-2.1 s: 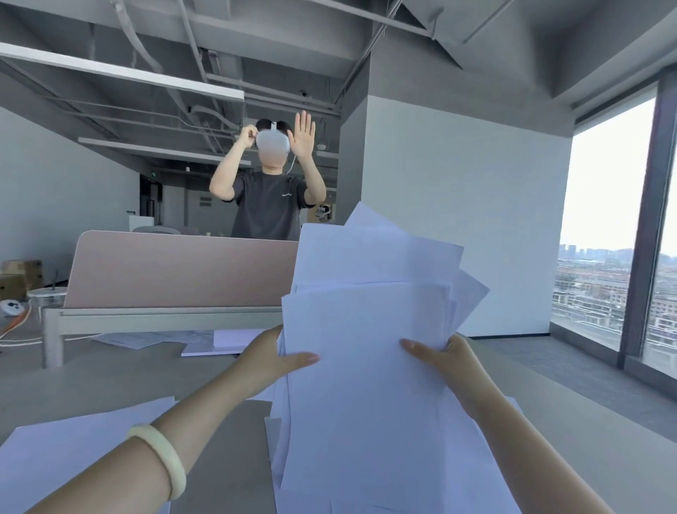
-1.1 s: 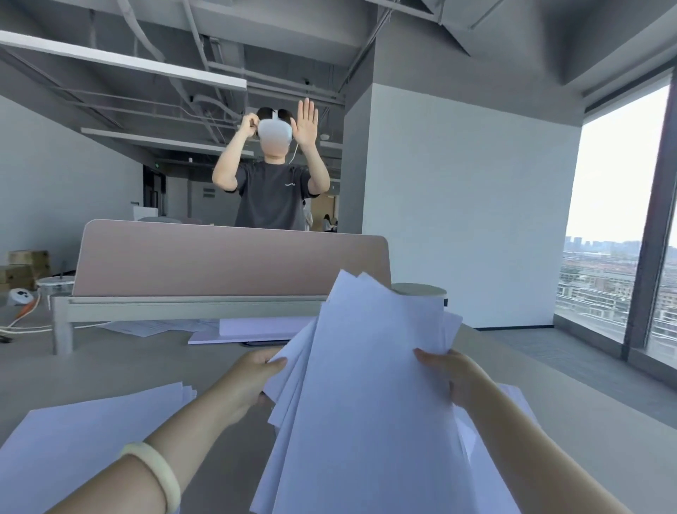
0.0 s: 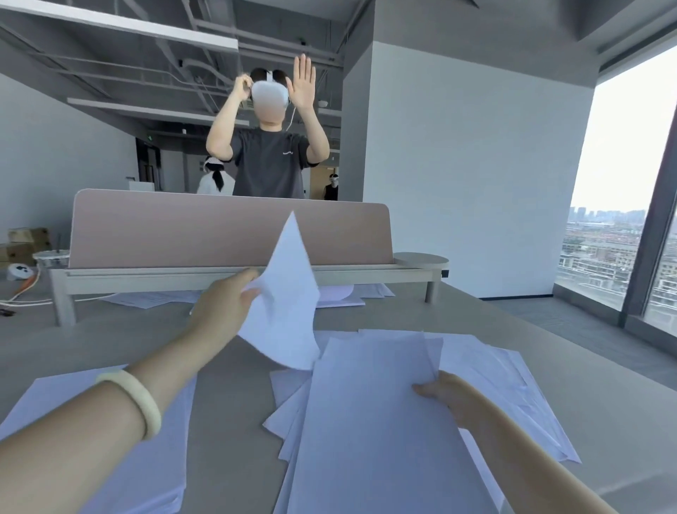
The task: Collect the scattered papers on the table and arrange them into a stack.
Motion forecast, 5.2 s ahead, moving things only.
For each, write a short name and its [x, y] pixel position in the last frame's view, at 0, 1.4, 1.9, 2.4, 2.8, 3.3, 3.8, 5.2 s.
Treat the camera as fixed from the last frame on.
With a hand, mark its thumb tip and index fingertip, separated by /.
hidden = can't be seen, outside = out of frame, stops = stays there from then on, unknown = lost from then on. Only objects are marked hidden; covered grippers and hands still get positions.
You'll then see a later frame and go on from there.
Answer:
sheaf of white paper: [370, 429] [366, 310] [360, 315] [355, 305] [349, 312] [347, 308] [346, 315] [294, 411]
left hand: [255, 287]/[257, 291] [318, 314]/[312, 296] [321, 309]/[317, 293] [318, 308]/[318, 291] [319, 313]/[307, 282] [320, 319]/[314, 295] [325, 324]/[321, 302] [263, 386]/[259, 379]
right hand: [410, 391]/[403, 384] [414, 275]/[412, 269] [414, 257]/[411, 249] [406, 284]/[401, 274] [395, 285]/[401, 274] [316, 225]/[330, 165] [311, 237]/[317, 185] [397, 408]/[412, 371]

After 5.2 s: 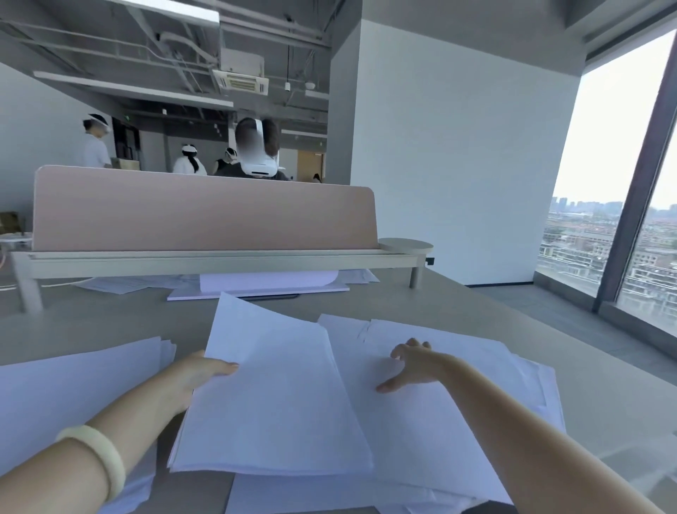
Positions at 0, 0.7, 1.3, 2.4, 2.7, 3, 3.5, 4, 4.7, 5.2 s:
sheaf of white paper: [273, 394] [266, 366] [291, 414] [345, 401] [352, 323] [348, 306] [349, 278] [337, 309] [148, 356] [85, 404]
left hand: [240, 370]/[236, 363] [227, 350]/[227, 344] [255, 387]/[248, 376] [284, 377]/[249, 356] [294, 312]/[291, 294] [308, 260]/[298, 232] [309, 258]/[304, 248] [300, 314]/[297, 296] [72, 345]/[53, 338] outside
right hand: [377, 389]/[393, 353] [395, 384]/[403, 383] [409, 355]/[415, 355] [379, 388]/[372, 378] [381, 308]/[379, 298] [384, 252]/[380, 235] [413, 233]/[396, 237] [382, 301]/[386, 297] [214, 337]/[216, 341] [165, 357]/[182, 338]

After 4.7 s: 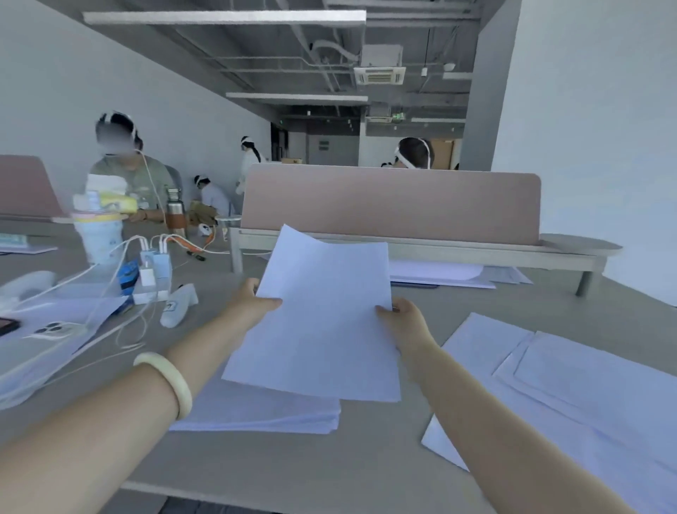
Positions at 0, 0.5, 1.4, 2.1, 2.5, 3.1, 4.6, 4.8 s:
sheaf of white paper: [323, 318] [285, 343] stops
bunch of loose white paper sheets: [566, 408] [566, 408] [601, 450] [597, 445] [587, 444] [590, 442] [609, 419] [570, 416]
left hand: [281, 299]/[269, 291] [228, 334]/[216, 306] [494, 378]/[473, 347] [468, 361]/[459, 347] [469, 330]/[463, 343] [469, 362]/[468, 372] [397, 281]/[402, 273] [435, 327]/[441, 318]
right hand: [376, 312]/[376, 316] [337, 321]/[347, 308] [593, 439]/[613, 396] [663, 347]/[653, 341] [587, 400]/[596, 390] [580, 410]/[597, 387] [638, 355]/[622, 355] [610, 431]/[590, 420]

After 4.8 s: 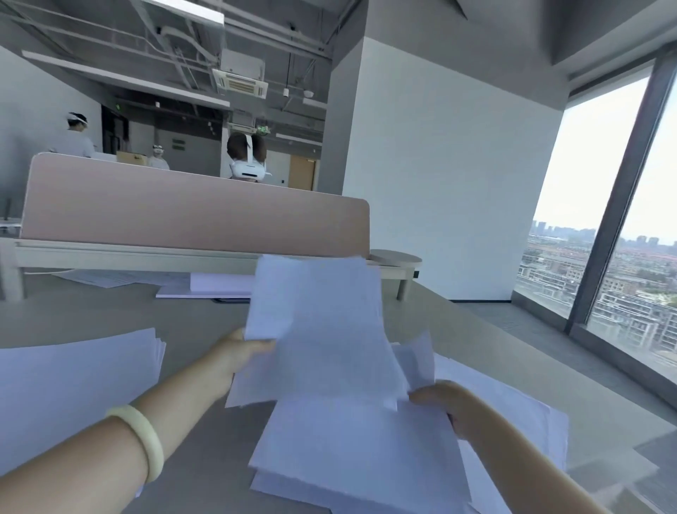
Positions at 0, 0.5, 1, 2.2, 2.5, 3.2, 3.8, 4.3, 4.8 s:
bunch of loose white paper sheets: [370, 413] [374, 430] [360, 424] [386, 414] [418, 425] [418, 429] [397, 420] [392, 427] [386, 426]
left hand: [273, 346]/[280, 335] [309, 398]/[303, 390] [289, 382]/[282, 380] [338, 381]/[340, 369] [374, 387]/[363, 380] [381, 401]/[349, 387] [317, 395]/[279, 364] [319, 404]/[295, 373] [330, 393]/[317, 368]
right hand: [406, 413]/[397, 405] [410, 369]/[429, 362] [407, 364]/[419, 357] [470, 392]/[498, 388] [488, 383]/[510, 393] [468, 408]/[502, 406] [429, 397]/[485, 390] [430, 416]/[456, 377] [426, 410]/[420, 401]

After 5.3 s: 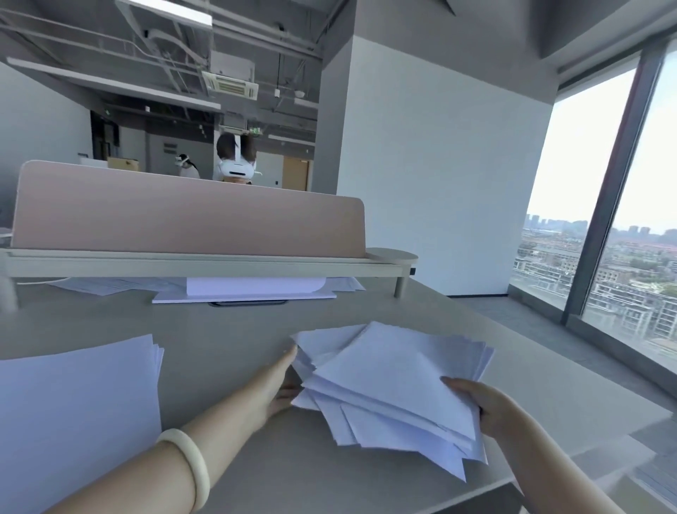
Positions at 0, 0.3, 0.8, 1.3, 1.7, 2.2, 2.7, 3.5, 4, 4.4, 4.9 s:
bunch of loose white paper sheets: [391, 387] [382, 410] [362, 387] [373, 281] [357, 297] [345, 309] [338, 321] [344, 366] [349, 403] [351, 390] [342, 401]
left hand: [298, 342]/[302, 365] [325, 388]/[321, 381] [315, 387]/[308, 378] [310, 295]/[308, 275] [305, 297]/[304, 268] [306, 291]/[299, 264] [299, 316]/[300, 288] [296, 350]/[298, 343] [273, 407]/[270, 412] [281, 402]/[285, 397] [283, 402]/[288, 402]
right hand: [428, 389]/[427, 389] [429, 386]/[427, 384] [430, 377]/[441, 365] [428, 305]/[423, 290] [414, 298]/[408, 276] [410, 291]/[404, 269] [427, 283]/[425, 265] [420, 332]/[415, 334] [426, 367]/[420, 365] [451, 278]/[438, 276] [389, 390]/[375, 386]

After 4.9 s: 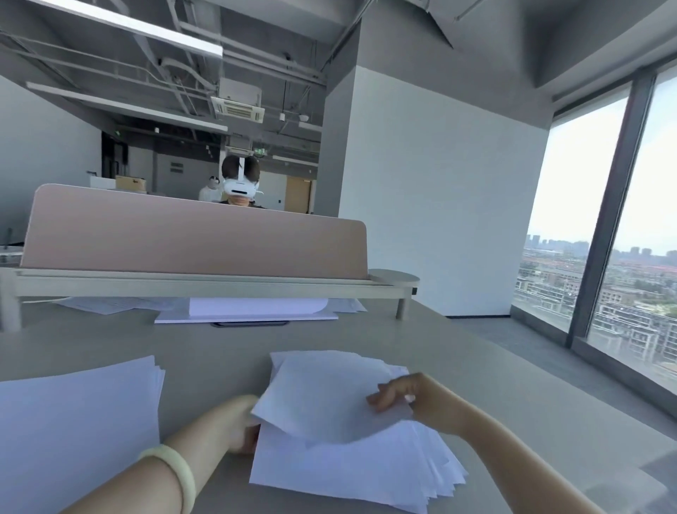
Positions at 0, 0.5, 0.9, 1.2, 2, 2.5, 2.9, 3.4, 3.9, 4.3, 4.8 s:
bunch of loose white paper sheets: [344, 429] [349, 431] [352, 432] [351, 383] [340, 338] [336, 335] [339, 338] [341, 343] [332, 343] [330, 340] [207, 369]
left hand: [284, 429]/[289, 430] [321, 390]/[301, 398] [306, 418]/[300, 415] [309, 382]/[307, 353] [299, 306]/[287, 278] [311, 289]/[291, 257] [313, 304]/[294, 275] [307, 333]/[305, 312] [308, 325]/[303, 307] [299, 359]/[294, 340] [146, 351]/[151, 342]
right hand: [391, 419]/[378, 414] [405, 417]/[419, 408] [394, 412]/[400, 390] [396, 365]/[413, 361] [392, 300]/[398, 279] [392, 278]/[404, 262] [389, 267]/[407, 247] [406, 247]/[449, 220] [323, 255]/[333, 217] [359, 357]/[366, 346] [254, 354]/[243, 355]

